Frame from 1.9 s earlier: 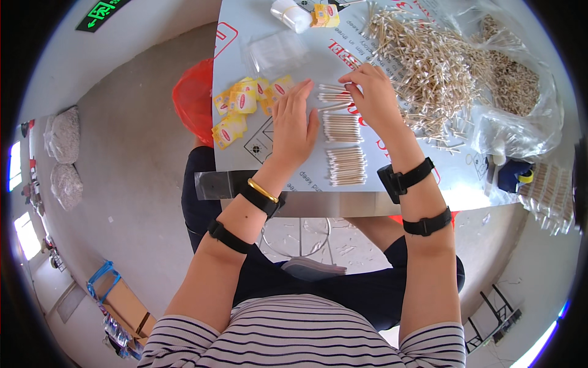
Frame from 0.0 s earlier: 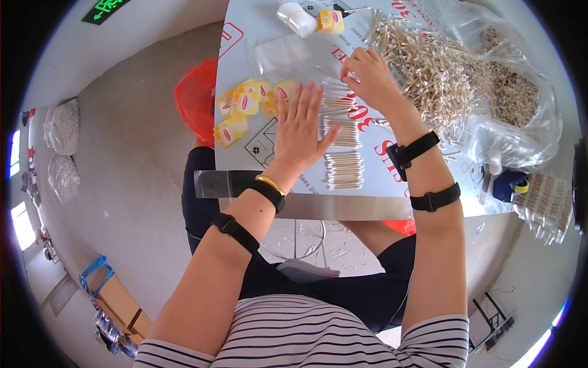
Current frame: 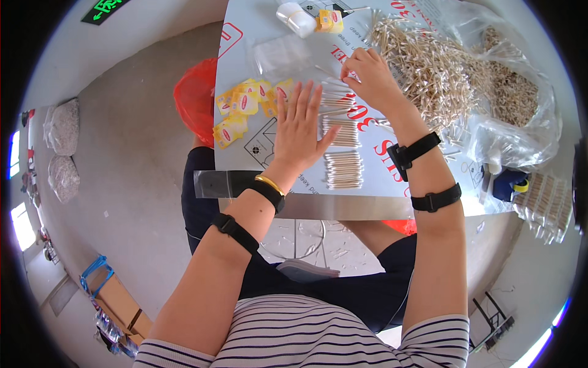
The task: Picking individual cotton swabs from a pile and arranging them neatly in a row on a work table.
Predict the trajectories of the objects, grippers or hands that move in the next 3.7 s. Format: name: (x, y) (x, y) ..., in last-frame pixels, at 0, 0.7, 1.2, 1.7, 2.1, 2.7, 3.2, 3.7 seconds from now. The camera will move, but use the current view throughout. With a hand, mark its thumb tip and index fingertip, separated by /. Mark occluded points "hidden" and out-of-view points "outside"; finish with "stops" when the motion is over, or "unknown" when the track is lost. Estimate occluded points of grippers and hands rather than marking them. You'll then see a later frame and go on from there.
wooden cotton swab: (334, 78) (329, 73) (340, 71) (338, 175) (331, 327) (325, 364) (365, 329) hidden
left hand: (339, 126)/(318, 86) (337, 124)/(316, 87) (339, 125)/(317, 87) (328, 182)/(320, 166) (301, 318)/(293, 317) (308, 363)/(304, 363) (341, 335)/(362, 331) (316, 260)/(320, 238)
right hand: (348, 78)/(347, 76) (336, 70)/(336, 68) (344, 69)/(345, 63) (345, 180)/(347, 178) (341, 323)/(341, 342) (337, 357)/outside (367, 330)/(368, 326) (470, 254)/(478, 248)

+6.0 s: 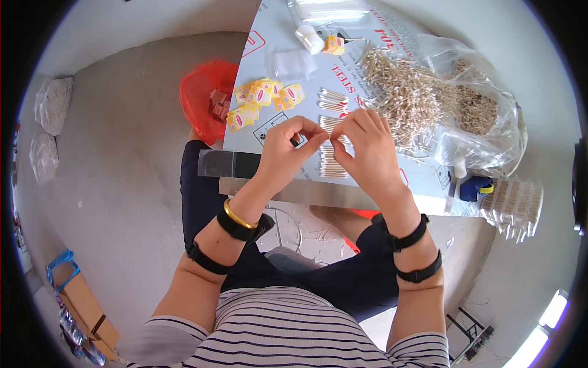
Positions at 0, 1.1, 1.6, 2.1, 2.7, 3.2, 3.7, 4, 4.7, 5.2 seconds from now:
wooden cotton swab: hidden hidden hidden hidden hidden hidden hidden hidden (339, 105) (378, 199)
small bunch of cotton swabs: hidden hidden hidden (367, 106) (362, 104) (335, 101) stops
left hand: (323, 139)/(319, 133) (330, 210)/(335, 201) (327, 112)/(322, 96) (321, 94)/(326, 88) (322, 100)/(322, 97) (317, 106)/(313, 86) (327, 115)/(315, 90) (313, 99)/(314, 89) (320, 107)/(319, 103) (349, 197)/(350, 199)
right hand: (337, 142)/(340, 140) (425, 263)/(428, 261) (398, 173)/(401, 163) (369, 114)/(370, 111) (361, 108)/(364, 105) (355, 102)/(350, 97) (351, 117)/(348, 100) (354, 109)/(351, 101) (347, 107)/(344, 106) (397, 194)/(389, 189)

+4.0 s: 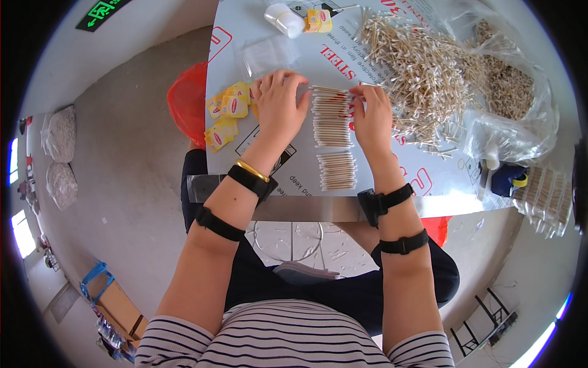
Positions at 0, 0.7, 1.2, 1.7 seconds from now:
wooden cotton swab: hidden (333, 103) (379, 248) (482, 288)
left hand: (305, 93)/(304, 81) (306, 111)/(303, 107) (343, 240)/(348, 238) (390, 247)/(398, 218)
right hand: (360, 99)/(354, 90) (344, 105)/(340, 103) (406, 243)/(395, 236) (497, 299)/(492, 287)

